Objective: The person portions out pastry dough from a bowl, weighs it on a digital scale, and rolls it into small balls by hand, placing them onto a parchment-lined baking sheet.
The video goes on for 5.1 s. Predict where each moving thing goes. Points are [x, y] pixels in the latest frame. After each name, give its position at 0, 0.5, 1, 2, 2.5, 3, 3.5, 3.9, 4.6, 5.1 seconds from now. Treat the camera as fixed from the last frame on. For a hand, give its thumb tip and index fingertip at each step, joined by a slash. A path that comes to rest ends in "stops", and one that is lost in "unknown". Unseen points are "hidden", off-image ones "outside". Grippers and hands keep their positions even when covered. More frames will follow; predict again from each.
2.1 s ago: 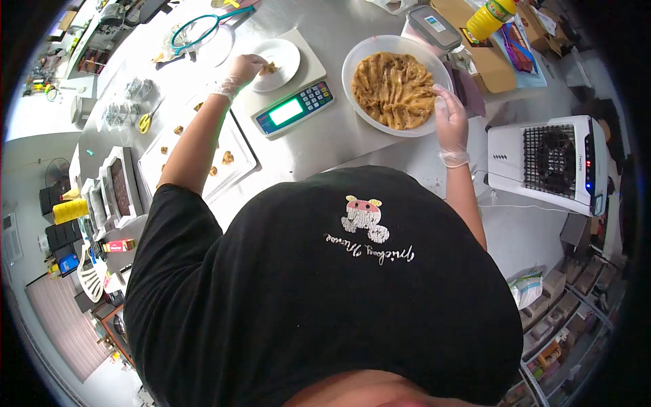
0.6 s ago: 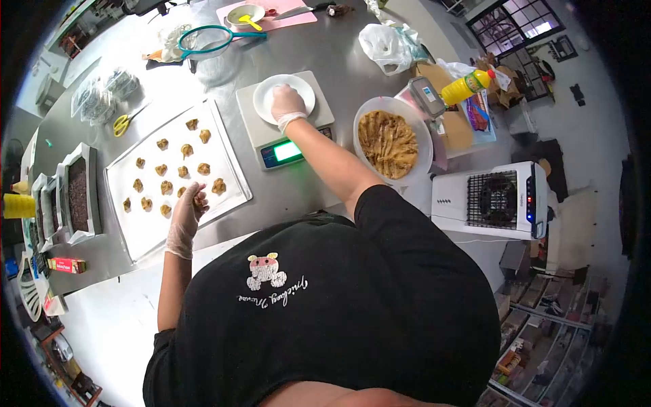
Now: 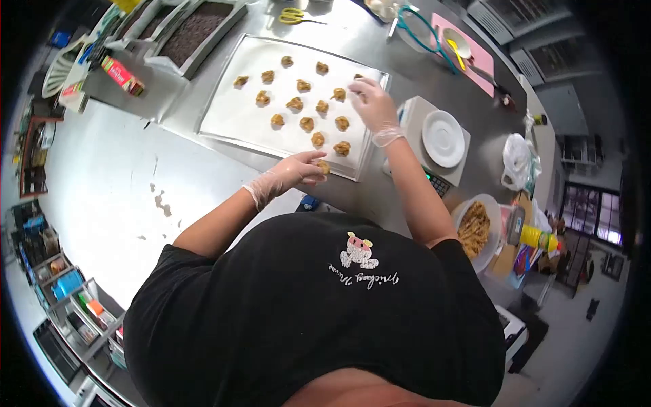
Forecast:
cookie dough piece: [322, 167] [379, 152] [434, 139] [461, 163] [414, 130] [368, 103] [386, 129] stops
cookie dough piece: hidden hidden hidden hidden hidden hidden hidden hidden [494, 195] [458, 147]
left hand: [320, 172]/[323, 157] [285, 175]/[293, 165] [428, 143]/[436, 138] [462, 249]/[459, 246] [447, 150]/[444, 145] [363, 107]/[367, 102] [468, 175]/[471, 171] [459, 248]/[462, 248] [492, 197]/[492, 189] [458, 144]/[456, 140]
right hand: [352, 95]/[352, 90] [275, 116]/[258, 106] [462, 214]/[465, 198] [482, 264]/[484, 255] stops

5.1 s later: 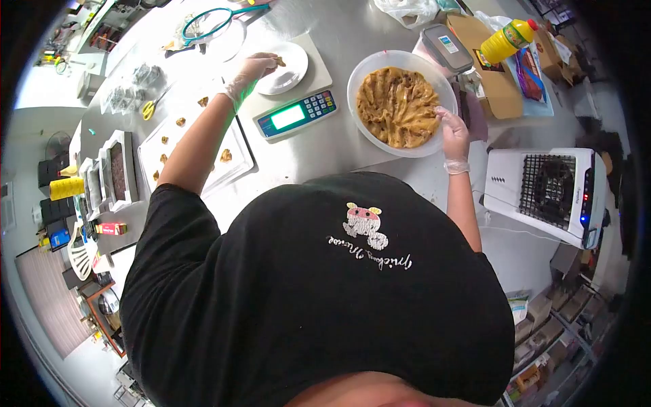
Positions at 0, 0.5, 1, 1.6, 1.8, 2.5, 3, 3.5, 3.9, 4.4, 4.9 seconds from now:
cookie dough piece: [279, 62] [279, 70] [278, 71] [279, 71] [280, 72] [279, 73] [279, 73] [283, 71] [201, 112] [161, 205] hidden
left hand: [276, 61]/[279, 57] [269, 71]/[272, 65] [259, 57]/[261, 52] [273, 67]/[275, 61] [275, 71]/[279, 67] [349, 90]/[357, 82] [378, 116]/[378, 115] [291, 71]/[291, 72] [206, 111]/[213, 101] [157, 203]/[165, 192] [147, 196]/[157, 184]
right hand: [445, 123]/[438, 111] [446, 123]/[439, 110] [446, 124]/[438, 111] [446, 124]/[439, 110] [447, 125]/[439, 111] [446, 123]/[438, 110] [447, 127]/[439, 109] [444, 122]/[437, 112] [451, 115]/[446, 99] [175, 182]/[165, 171] [138, 201]/[131, 187]

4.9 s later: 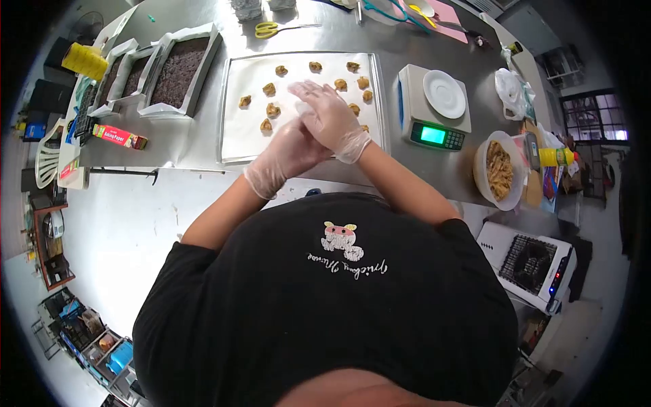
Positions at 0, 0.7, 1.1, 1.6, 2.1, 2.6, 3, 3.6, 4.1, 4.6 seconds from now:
cookie dough piece: hidden hidden [311, 103] [276, 95] [247, 91] [228, 89] [218, 93] [217, 95] [217, 95] [214, 99]
left hand: [314, 115]/[337, 113] [291, 89]/[312, 86] [304, 91]/[324, 92] [303, 87]/[329, 82] [317, 109]/[326, 100] [228, 78]/[235, 78] [214, 83]/[221, 81] [212, 87]/[218, 82] stops
right hand: [300, 112]/[293, 89] [299, 107]/[292, 85] [328, 75]/[311, 60] [270, 112]/[261, 88] [271, 106]/[261, 80] [370, 75]/[368, 62] [363, 59]/[369, 57] [368, 61]/[373, 62] [366, 63]/[373, 61] [381, 80]/[381, 73]

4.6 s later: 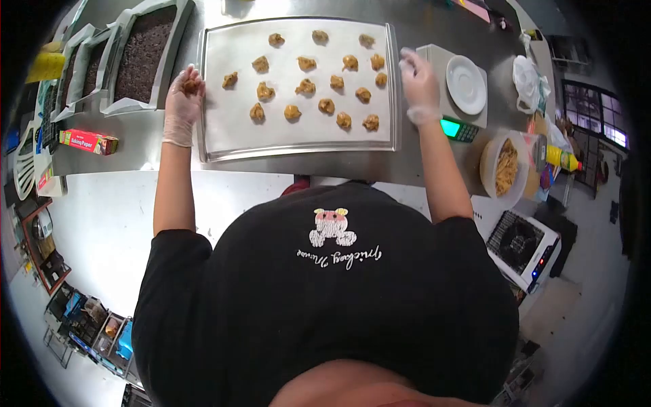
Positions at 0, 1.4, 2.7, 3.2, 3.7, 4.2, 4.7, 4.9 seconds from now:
cookie dough piece: [189, 86] [195, 108] hidden [219, 39] stops
left hand: [184, 74]/[191, 70] [186, 97]/[194, 89] [232, 44]/[231, 32] [220, 43]/[218, 26] [251, 42]/[248, 33] [262, 26]/[269, 23] [366, 140]/[396, 134] [375, 161]/[396, 155]
right hand: [404, 68]/[404, 57] [355, 149]/[347, 140] [359, 153]/[348, 138] [359, 153]/[348, 137] [359, 154]/[349, 137] [363, 153]/[361, 132] [363, 204]/[351, 158] [386, 220]/[380, 183]

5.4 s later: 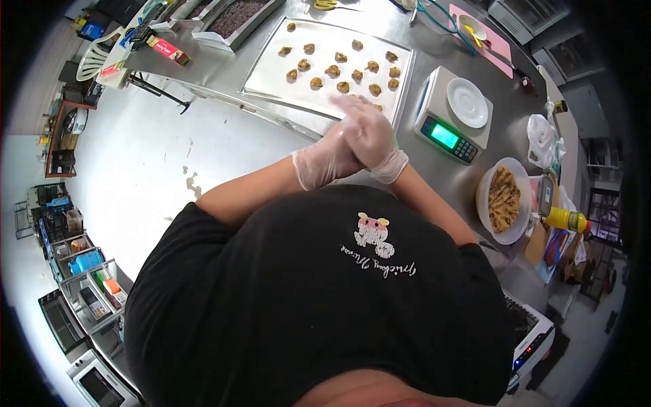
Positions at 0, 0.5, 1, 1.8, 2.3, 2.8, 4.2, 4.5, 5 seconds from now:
cookie dough piece: hidden [336, 127] [263, 75] hidden hidden [263, 80] stops
left hand: [349, 108]/[371, 116] [344, 124]/[349, 123] [263, 80]/[269, 75] [260, 79]/[264, 73] [283, 77]/[288, 67] [378, 115]/[380, 112] [383, 77]/[403, 91] [384, 78]/[396, 83] [382, 88]/[397, 99]
right hand: [338, 136]/[329, 106] [415, 123]/[422, 100] [410, 157]/[420, 144] [403, 135]/[413, 123] [410, 152]/[421, 138] [428, 179]/[437, 166] [374, 89]/[381, 72] [364, 92]/[371, 75] [353, 88]/[359, 65]

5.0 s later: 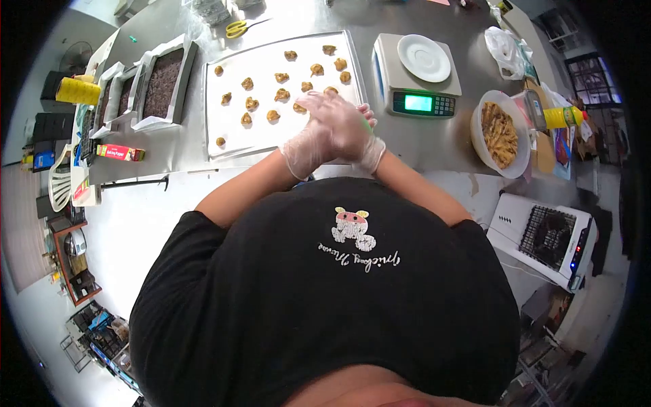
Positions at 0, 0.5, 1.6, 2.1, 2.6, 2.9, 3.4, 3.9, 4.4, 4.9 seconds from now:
cookie dough piece: [329, 49] [329, 49] [329, 49] [329, 49] [329, 49] [329, 49] [329, 49] [329, 49] [335, 43] [329, 30]
left hand: [339, 103]/[358, 102] [333, 111]/[347, 111] [352, 126]/[354, 115] [317, 113]/[322, 104] [320, 123]/[323, 118] [320, 118]/[323, 113] [322, 123]/[328, 116] [327, 52]/[328, 40] [335, 47]/[335, 47] [321, 26]/[329, 25]
right hand: [312, 126]/[305, 95] [419, 120]/[410, 101] [428, 153]/[424, 140] [428, 152]/[423, 139] [419, 147]/[412, 135] [417, 147]/[412, 133] unknown

